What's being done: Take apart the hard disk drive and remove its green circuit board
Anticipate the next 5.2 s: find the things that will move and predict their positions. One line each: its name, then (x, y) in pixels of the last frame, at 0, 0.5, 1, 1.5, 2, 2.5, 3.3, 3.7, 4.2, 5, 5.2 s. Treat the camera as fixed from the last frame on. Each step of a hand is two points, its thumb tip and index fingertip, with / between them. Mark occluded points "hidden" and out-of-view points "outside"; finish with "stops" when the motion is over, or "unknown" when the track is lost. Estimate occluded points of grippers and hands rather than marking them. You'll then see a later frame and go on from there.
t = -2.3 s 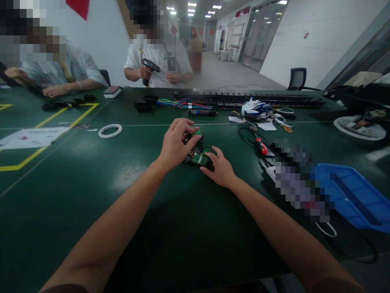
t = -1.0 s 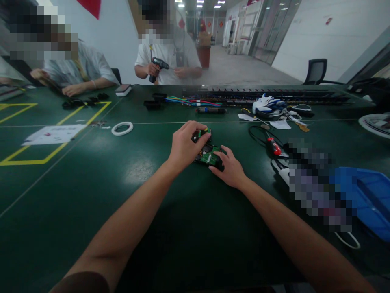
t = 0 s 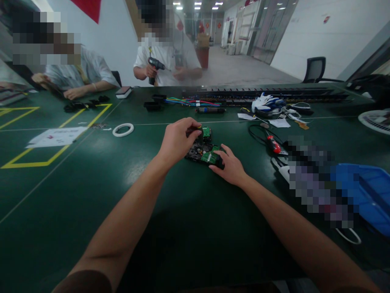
left hand: (200, 133)/(201, 128) (209, 136)/(206, 131) (202, 132)/(207, 126) (206, 135)/(204, 129) (200, 132)/(207, 125) (208, 135)/(203, 128) (203, 132)/(202, 127) (202, 132)/(205, 125) (204, 133)/(204, 127) (209, 137)/(204, 129) (205, 135)/(205, 128)

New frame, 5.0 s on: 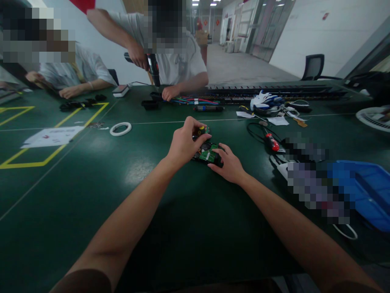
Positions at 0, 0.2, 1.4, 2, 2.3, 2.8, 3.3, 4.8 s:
left hand: (208, 135)/(203, 127) (204, 133)/(204, 126) (207, 135)/(206, 128) (203, 131)/(210, 125) (208, 134)/(205, 125) (202, 132)/(203, 125) stops

